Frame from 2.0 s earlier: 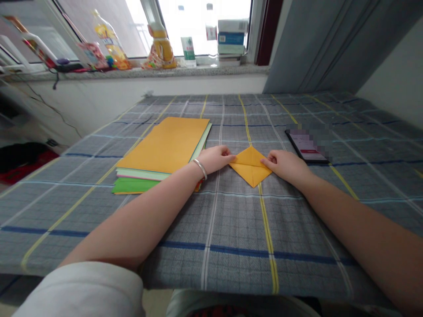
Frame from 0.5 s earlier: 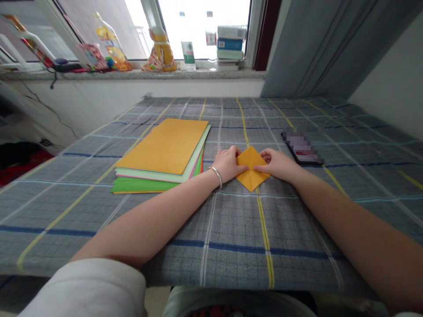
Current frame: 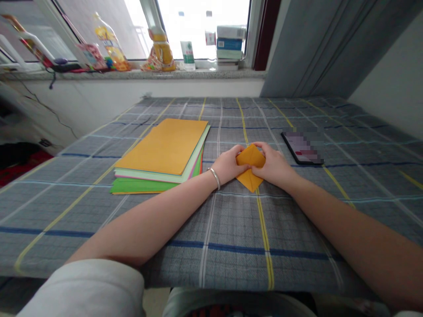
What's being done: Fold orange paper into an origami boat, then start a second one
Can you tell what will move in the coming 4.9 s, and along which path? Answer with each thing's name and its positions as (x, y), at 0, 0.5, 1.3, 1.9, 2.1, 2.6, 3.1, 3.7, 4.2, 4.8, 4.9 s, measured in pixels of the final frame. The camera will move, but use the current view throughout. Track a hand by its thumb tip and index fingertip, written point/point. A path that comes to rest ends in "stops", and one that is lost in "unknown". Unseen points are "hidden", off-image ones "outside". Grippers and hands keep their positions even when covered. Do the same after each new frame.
folded orange origami paper: (251, 167) (251, 167) (249, 165) (248, 164) (248, 163) (248, 164) (250, 164) (254, 160) (258, 155) (252, 161) (252, 161)
left hand: (248, 167)/(246, 155) (248, 166)/(245, 154) (245, 165)/(240, 152) (244, 165)/(239, 152) (245, 164)/(239, 152) (243, 168)/(242, 156) (240, 166)/(242, 155) (234, 166)/(241, 161) (233, 161)/(238, 155) (237, 157)/(237, 155) (238, 158)/(238, 156)
right hand: (252, 167)/(252, 146) (253, 167)/(255, 147) (261, 164)/(260, 149) (266, 165)/(264, 150) (263, 158)/(261, 152) (252, 164)/(252, 165) (254, 160)/(254, 159) (259, 156)/(258, 154) (264, 152)/(263, 149) (255, 173)/(249, 166) (253, 178)/(246, 165)

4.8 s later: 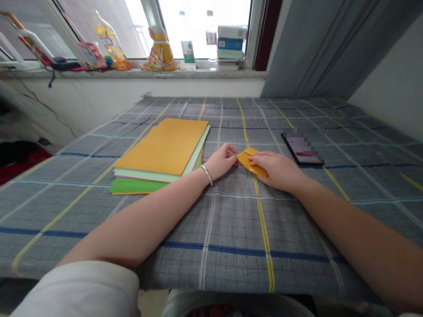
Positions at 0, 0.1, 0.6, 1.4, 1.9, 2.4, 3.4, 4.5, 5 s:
left hand: (237, 158)/(237, 155) (238, 158)/(238, 157) (230, 154)/(235, 153) (236, 161)/(241, 155) (241, 173)/(246, 163) (244, 181)/(247, 170) (241, 163)/(236, 170) (242, 167)/(237, 173) (242, 167)/(237, 171)
right hand: (255, 174)/(249, 167) (253, 179)/(246, 166) (260, 160)/(261, 140) (264, 160)/(265, 159) (266, 162)/(268, 164) (268, 165)/(265, 163) (263, 169)/(264, 169) (270, 172)/(267, 166) (276, 172)/(276, 173)

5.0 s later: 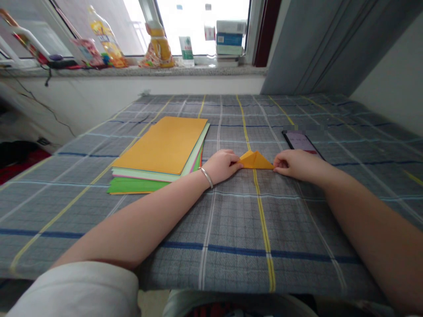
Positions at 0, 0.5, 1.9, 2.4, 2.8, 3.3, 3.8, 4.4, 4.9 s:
folded orange origami paper: (254, 161) (251, 160) (243, 160) (242, 159) (246, 163) (247, 164) (249, 165) stops
left hand: (242, 165)/(237, 169) (236, 166)/(235, 167) (228, 164)/(223, 169) (228, 160)/(223, 164) (231, 164)/(229, 167) (239, 161)/(239, 157) (245, 163)/(247, 156) (247, 165)/(247, 154) (247, 166)/(247, 154)
right hand: (277, 170)/(277, 171) (274, 169)/(272, 170) (254, 164)/(256, 169) (253, 160)/(258, 166) (258, 162)/(263, 168) (256, 162)/(261, 167) (256, 162)/(261, 166) (256, 162)/(260, 166) (264, 165)/(267, 168)

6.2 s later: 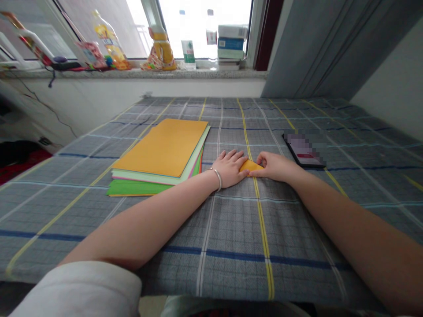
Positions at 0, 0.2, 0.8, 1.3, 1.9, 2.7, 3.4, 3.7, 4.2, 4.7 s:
left hand: (250, 170)/(247, 157) (251, 172)/(247, 157) (251, 173)/(248, 157) (251, 174)/(247, 158) (249, 176)/(246, 155) (227, 175)/(232, 152) (226, 178)/(239, 161) (242, 176)/(240, 164) (250, 165)/(245, 165) (245, 163)/(241, 164)
right hand: (249, 173)/(259, 166) (251, 175)/(259, 167) (263, 178)/(270, 171) (273, 178)/(274, 173) (248, 174)/(253, 173) (250, 176)/(251, 171) (252, 177)/(252, 172) (253, 176)/(251, 172) (254, 165)/(252, 167) (259, 162)/(257, 165)

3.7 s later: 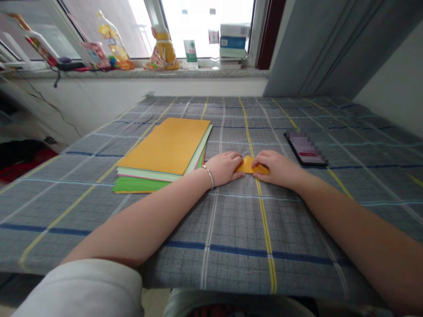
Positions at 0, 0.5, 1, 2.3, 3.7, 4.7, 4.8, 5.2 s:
folded orange origami paper: (248, 166) (252, 161) (252, 158) (253, 154) (253, 157) (252, 154) (252, 152) (247, 152)
left hand: (244, 174)/(243, 162) (252, 164)/(247, 163) (248, 161)/(243, 162) (244, 156)/(238, 158) (237, 156)/(237, 156) (239, 152)/(237, 154) (237, 151)/(235, 153) (233, 148)/(234, 146)
right hand: (255, 174)/(254, 171) (256, 163)/(254, 165) (261, 160)/(260, 163) (262, 159)/(262, 154) (267, 159)/(265, 162) (266, 156)/(267, 160) (267, 156)/(269, 158) (264, 163)/(269, 165)

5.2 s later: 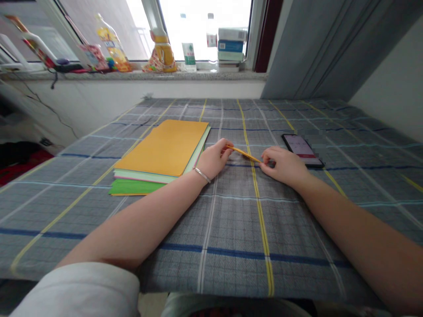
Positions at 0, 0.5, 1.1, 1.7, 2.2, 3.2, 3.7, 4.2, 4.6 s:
folded orange origami paper: (245, 154) (246, 155) (246, 158) (247, 159) (247, 162) (244, 173) stops
left hand: (231, 150)/(232, 148) (242, 155)/(241, 138) (249, 163)/(248, 146) (247, 163)/(250, 143) (242, 166)/(251, 149) (238, 167)/(246, 169) (242, 170)/(245, 170) (243, 171)/(244, 164) (247, 167)/(245, 155)
right hand: (261, 165)/(267, 167) (245, 170)/(247, 154) (244, 169)/(246, 143) (247, 167)/(249, 136) (252, 169)/(248, 139) (250, 169)/(239, 166) (245, 177)/(237, 166) (243, 180)/(239, 161) (247, 175)/(241, 156)

